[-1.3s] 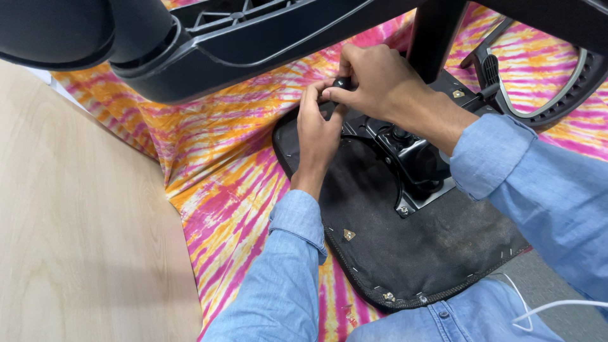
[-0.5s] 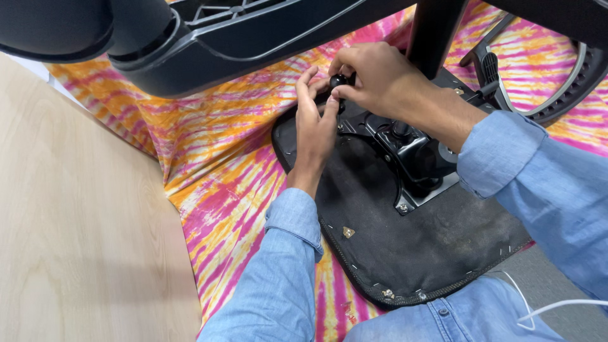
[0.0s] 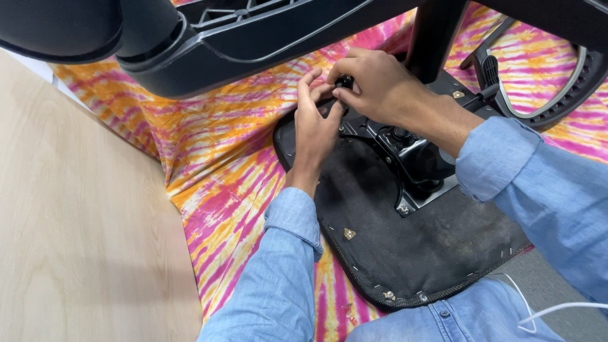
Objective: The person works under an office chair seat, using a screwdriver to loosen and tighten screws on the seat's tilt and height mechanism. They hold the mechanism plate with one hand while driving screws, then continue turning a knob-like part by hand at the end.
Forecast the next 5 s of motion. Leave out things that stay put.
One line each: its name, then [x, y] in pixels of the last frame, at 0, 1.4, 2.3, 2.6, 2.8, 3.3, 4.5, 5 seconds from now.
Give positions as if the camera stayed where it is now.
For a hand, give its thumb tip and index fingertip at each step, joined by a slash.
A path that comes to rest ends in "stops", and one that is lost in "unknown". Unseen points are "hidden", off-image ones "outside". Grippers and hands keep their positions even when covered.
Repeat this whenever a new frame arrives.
left hand: [346, 97]/[321, 70] [346, 103]/[335, 82] [350, 102]/[328, 77] [348, 99]/[335, 73] [349, 97]/[329, 73] stops
right hand: [336, 94]/[336, 79] [330, 101]/[338, 73] [337, 93]/[350, 74] [333, 92]/[342, 66] [339, 91]/[345, 73] [336, 96]/[337, 74] [340, 95]/[341, 75] [341, 96]/[343, 75]

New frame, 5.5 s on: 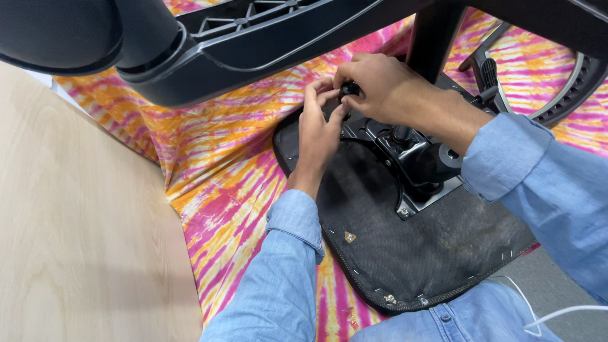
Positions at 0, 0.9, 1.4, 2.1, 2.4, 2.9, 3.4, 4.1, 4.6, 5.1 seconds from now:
left hand: [348, 99]/[334, 76] [358, 113]/[346, 87] [359, 115]/[343, 87] [352, 106]/[338, 84] [354, 112]/[343, 80] [351, 105]/[338, 79] [347, 106]/[334, 77] [350, 99]/[336, 76] [343, 100]/[338, 82] [355, 100]/[340, 78]
right hand: [339, 103]/[342, 77] [331, 97]/[363, 78] [337, 99]/[364, 86] [334, 101]/[351, 77] [340, 98]/[354, 77] [342, 102]/[350, 77] [339, 98]/[344, 80] [344, 94]/[352, 72] [341, 98]/[337, 79] [334, 89]/[347, 86]

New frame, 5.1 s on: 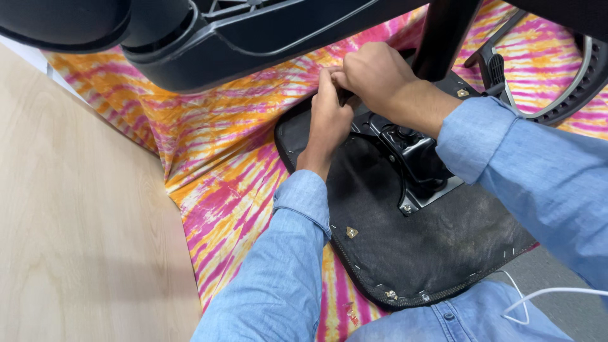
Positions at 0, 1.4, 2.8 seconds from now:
left hand: [359, 94]/[344, 72] [348, 104]/[345, 88] [358, 105]/[349, 86]
right hand: [338, 83]/[351, 80] [341, 94]/[360, 77] [342, 90]/[357, 91]

